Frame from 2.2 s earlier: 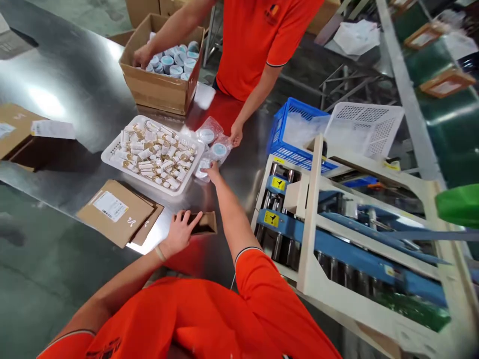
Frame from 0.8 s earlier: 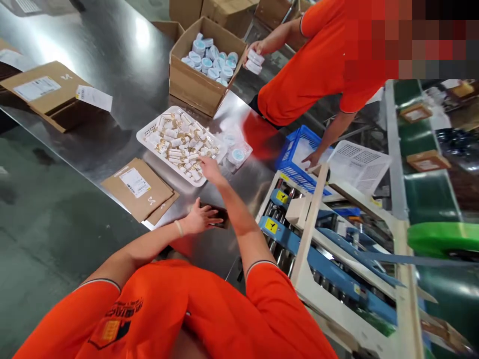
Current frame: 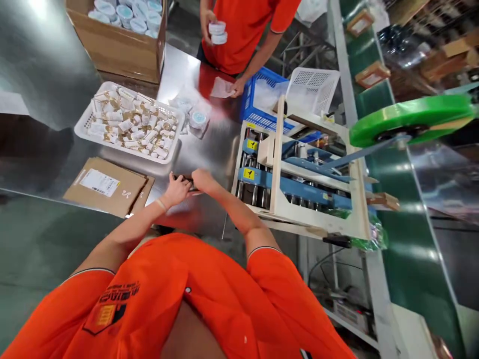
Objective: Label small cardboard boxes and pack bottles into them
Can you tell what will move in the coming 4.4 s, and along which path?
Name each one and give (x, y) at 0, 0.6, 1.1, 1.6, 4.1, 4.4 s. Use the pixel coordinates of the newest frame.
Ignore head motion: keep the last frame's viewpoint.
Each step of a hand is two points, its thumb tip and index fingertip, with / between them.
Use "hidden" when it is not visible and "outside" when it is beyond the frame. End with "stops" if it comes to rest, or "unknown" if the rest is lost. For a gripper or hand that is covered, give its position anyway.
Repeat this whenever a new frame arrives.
left hand: (194, 194)/(192, 191) (195, 193)/(196, 184) (188, 187)/(184, 178) (190, 195)/(182, 173) unknown
right hand: (195, 183)/(196, 182) (200, 185)/(198, 184) (200, 189)/(199, 185) (208, 187)/(209, 177) (208, 199)/(206, 193) unknown

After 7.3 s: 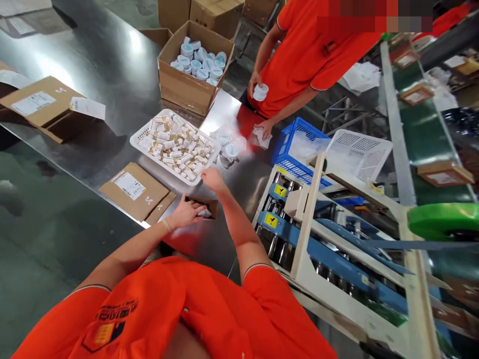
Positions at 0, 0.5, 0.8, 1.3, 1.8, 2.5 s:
small cardboard box: (204, 207) (203, 207) (195, 207) (206, 216) (206, 214) (230, 198)
left hand: (203, 219)/(206, 210) (201, 219)/(201, 215) (202, 219)/(198, 213) (210, 228)/(208, 226) (201, 219)/(203, 202) (222, 207)/(222, 186)
right hand: (199, 180)/(197, 182) (205, 175)/(202, 171) (203, 210)/(202, 210) (214, 219)/(213, 216) (212, 223)/(210, 223) (230, 225)/(234, 222)

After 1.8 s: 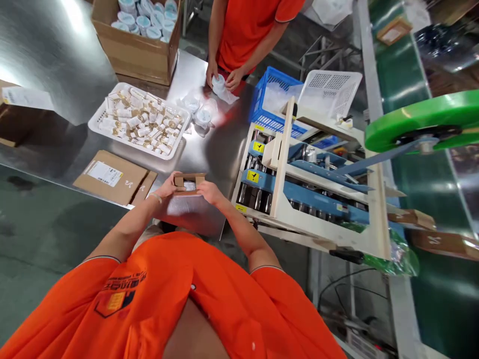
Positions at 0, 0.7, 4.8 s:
small cardboard box: (189, 183) (211, 164) hidden
left hand: (185, 188)/(185, 174) (205, 174)/(201, 154) (176, 187)/(173, 167)
right hand: (196, 191)/(195, 191) (216, 190)/(221, 186) (203, 147)/(205, 146)

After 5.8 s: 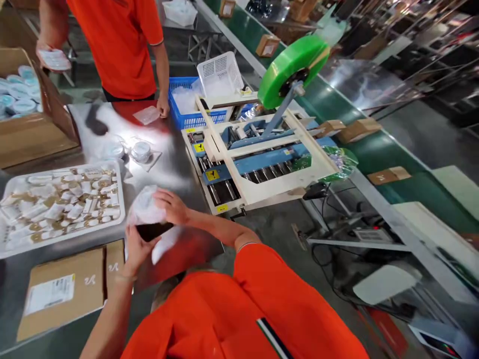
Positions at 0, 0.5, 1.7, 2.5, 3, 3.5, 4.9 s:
small cardboard box: (153, 230) (158, 225) (152, 229) (156, 225) (159, 222) (200, 161) hidden
bagged white jars with blue lids: (147, 206) (158, 229) hidden (153, 225) hidden hidden hidden
right hand: (157, 210)/(150, 206) (154, 223)/(156, 218) (163, 221)/(159, 217) (167, 224)/(164, 221) (178, 214)/(173, 206) (192, 212)/(191, 206) (108, 248)/(100, 242)

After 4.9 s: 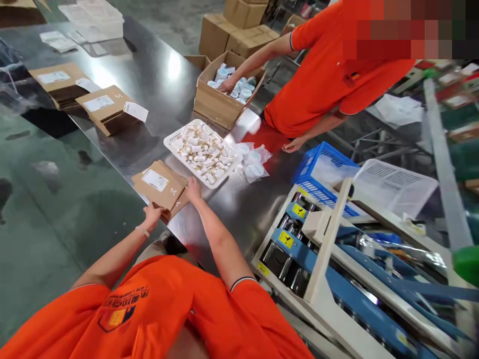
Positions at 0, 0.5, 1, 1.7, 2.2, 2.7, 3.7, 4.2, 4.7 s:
small cardboard box: (177, 203) (177, 188) (214, 213) (230, 209) (232, 224) (245, 224) (231, 224) stops
stack of flat labeled cardboard boxes: (159, 184) (159, 184) (159, 184) (159, 184) (159, 184) (159, 184) (159, 183) (167, 187) (163, 174)
right hand: (187, 188)/(187, 180) (199, 190)/(197, 191) (229, 225)/(227, 215) (225, 227)/(222, 227) (221, 228)/(222, 229) (235, 228)/(228, 225) (229, 235)/(244, 220) stops

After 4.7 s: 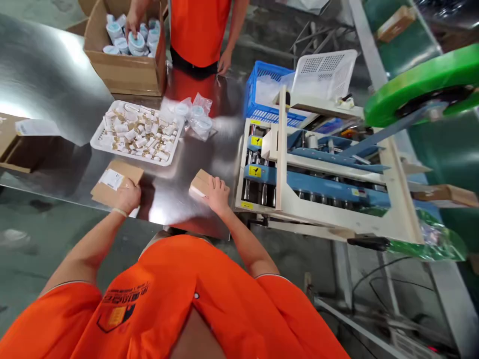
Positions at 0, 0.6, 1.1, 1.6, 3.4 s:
small cardboard box: (203, 185) (203, 187) (203, 185) (188, 186) (193, 187)
stack of flat labeled cardboard boxes: (115, 180) (99, 169) (119, 186) stops
right hand: (205, 196)/(210, 177) (200, 197)/(210, 177) (205, 197)/(210, 176) (180, 201)/(177, 204) unknown

